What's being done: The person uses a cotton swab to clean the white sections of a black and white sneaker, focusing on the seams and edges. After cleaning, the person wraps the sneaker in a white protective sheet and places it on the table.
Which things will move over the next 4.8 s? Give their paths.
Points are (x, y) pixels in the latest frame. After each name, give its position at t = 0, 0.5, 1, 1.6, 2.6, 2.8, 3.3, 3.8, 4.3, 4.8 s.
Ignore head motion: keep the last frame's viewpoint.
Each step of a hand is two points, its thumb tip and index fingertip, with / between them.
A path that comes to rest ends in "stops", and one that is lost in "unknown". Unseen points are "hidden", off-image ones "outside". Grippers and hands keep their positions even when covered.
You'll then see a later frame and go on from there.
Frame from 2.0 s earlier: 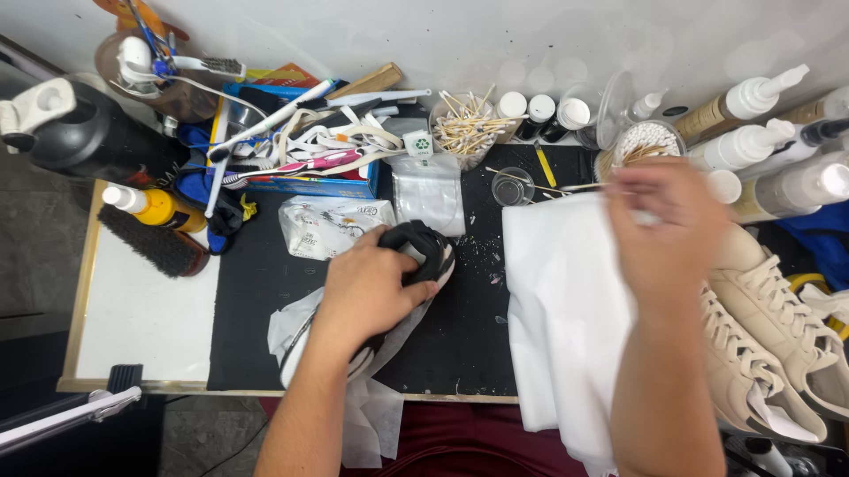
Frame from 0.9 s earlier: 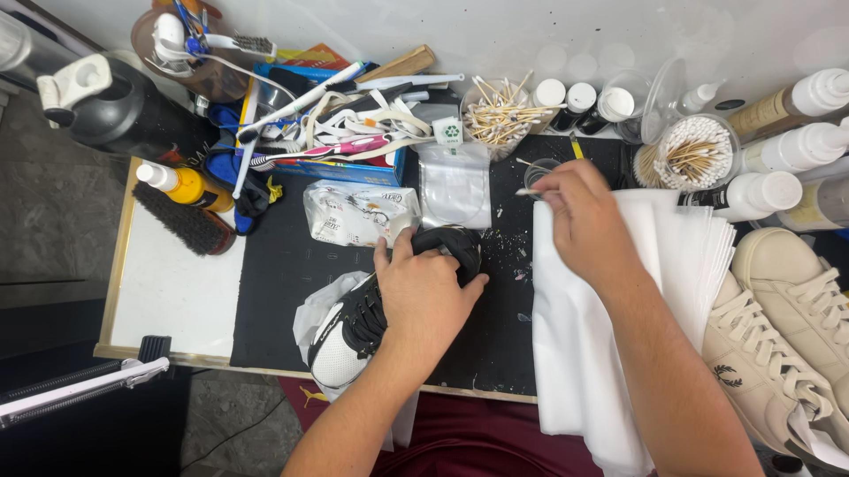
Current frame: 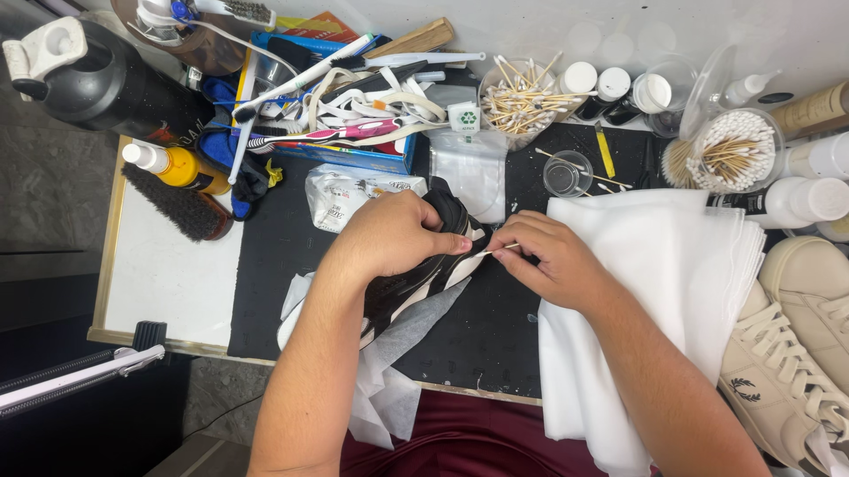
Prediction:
wooden cotton swab: (505, 248) (499, 248) (498, 246) (558, 185) (502, 246) stops
right hand: (498, 254)/(495, 249) (491, 257)/(485, 250) (494, 254)/(485, 246) (553, 196)/(551, 187) (494, 255)/(492, 249) stops

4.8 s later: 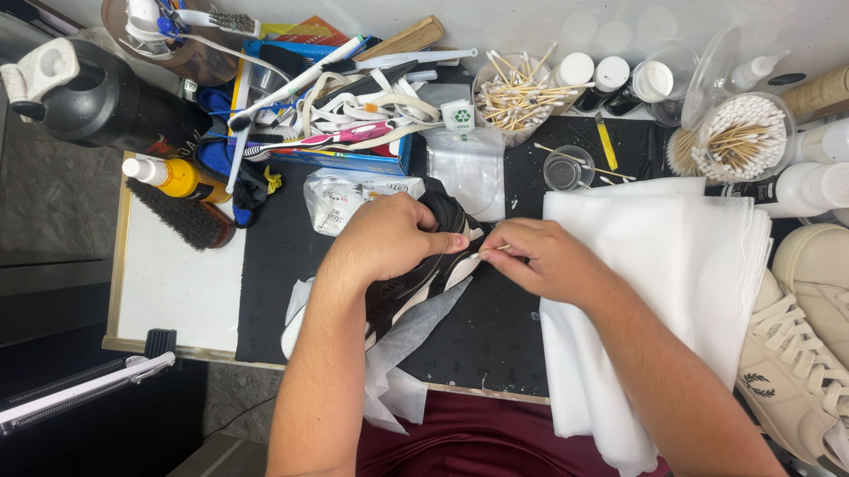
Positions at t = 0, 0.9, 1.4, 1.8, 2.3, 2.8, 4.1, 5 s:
wooden cotton swab: (499, 249) (492, 257) (496, 247) (500, 247) (500, 249) (575, 209) (584, 167) (512, 237)
right hand: (489, 258)/(491, 254) (482, 262)/(487, 258) (487, 256)/(495, 253) (488, 258)/(497, 254) (487, 258)/(498, 255) (576, 211)/(584, 213) (572, 171)/(576, 162) (516, 238)/(513, 234)

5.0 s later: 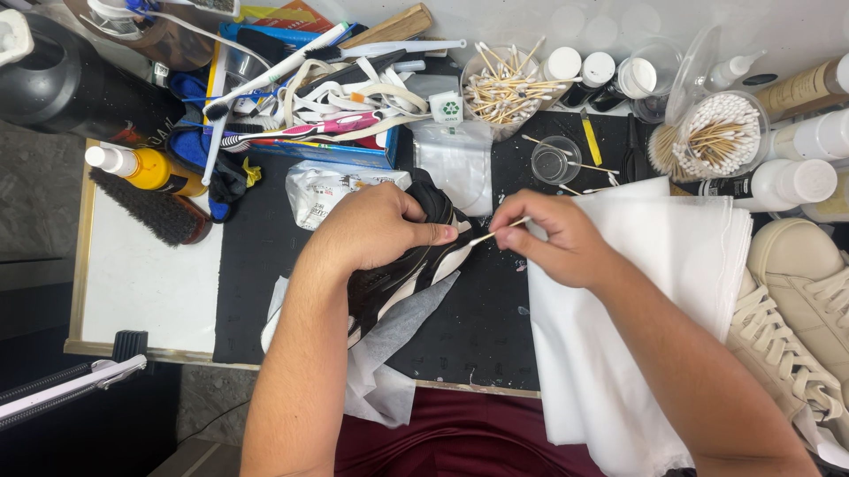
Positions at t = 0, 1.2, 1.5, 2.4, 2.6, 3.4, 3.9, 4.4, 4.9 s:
wooden cotton swab: (500, 231) (480, 244) (480, 237) (472, 254) (473, 251) (465, 259) (465, 253) (465, 256) (487, 231)
left hand: (454, 240)/(420, 241) (452, 234)/(416, 241) (452, 232)/(417, 241) (453, 229)/(417, 240) (453, 228)/(418, 238) (450, 229)/(416, 239) (450, 230)/(417, 238) (452, 230)/(417, 243) (446, 223)/(410, 248)
right hand: (505, 232)/(502, 228) (475, 251)/(474, 244) (474, 246)/(475, 240) (472, 259)/(474, 250) (472, 257)/(476, 247) (456, 255)/(462, 247) (462, 258)/(466, 250) (462, 259)/(465, 253) (479, 231)/(477, 225)

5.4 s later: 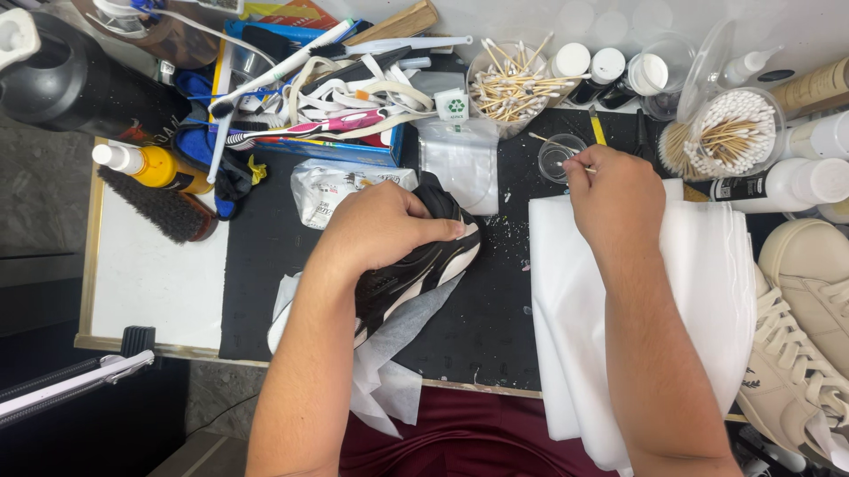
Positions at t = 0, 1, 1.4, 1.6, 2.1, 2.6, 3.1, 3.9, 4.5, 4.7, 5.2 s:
wooden cotton swab: (581, 166) (481, 242) (479, 239) (479, 242) (481, 242) (479, 241) (491, 235) (484, 242) (484, 240) (483, 241) (478, 244)
left hand: (461, 231)/(421, 238) (445, 213)/(411, 228) (446, 209)/(410, 228) (448, 209)/(410, 230) (451, 209)/(413, 227) stops
right hand: (569, 164)/(575, 166) (485, 241)/(481, 238) (479, 240)/(481, 233) (479, 242)/(481, 235) (478, 242)/(480, 237) (477, 242)/(481, 238) (488, 237)/(488, 236) (480, 241)/(482, 237) stops

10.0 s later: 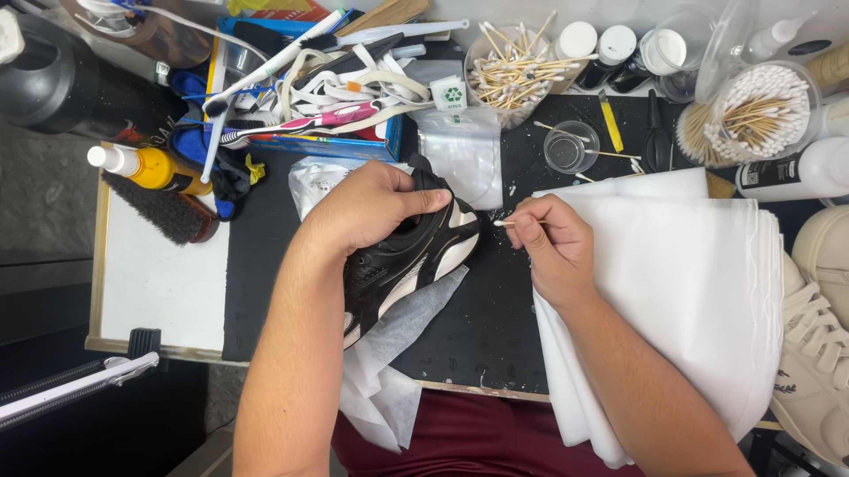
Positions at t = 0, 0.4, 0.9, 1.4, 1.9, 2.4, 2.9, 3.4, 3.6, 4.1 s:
black and white sneaker: (382, 256) (383, 257) (388, 261) (391, 260) (390, 283) (385, 300) (388, 278) (391, 263) stops
wooden cotton swab: (523, 223) (531, 216) (536, 65) hidden hidden hidden hidden hidden hidden hidden
wooden cotton swab: hidden hidden hidden hidden hidden hidden (593, 153) (595, 154) (530, 203) (489, 232)
left hand: (447, 200)/(422, 221) (446, 202)/(422, 224) (453, 209)/(426, 226) (455, 208)/(431, 226) (467, 229)/(429, 246) (489, 254)/(427, 267) (467, 231)/(424, 237) (460, 215)/(427, 228) (458, 212)/(426, 225) (458, 209)/(418, 227)
right hand: (523, 220)/(516, 226) (535, 213)/(523, 211) (531, 72)/(543, 51) (776, 130)/(789, 125) (771, 126)/(780, 127) (828, 159)/(845, 153) (602, 161)/(604, 161) (596, 160)/(601, 158) (550, 211)/(540, 203) (484, 234)/(481, 226)

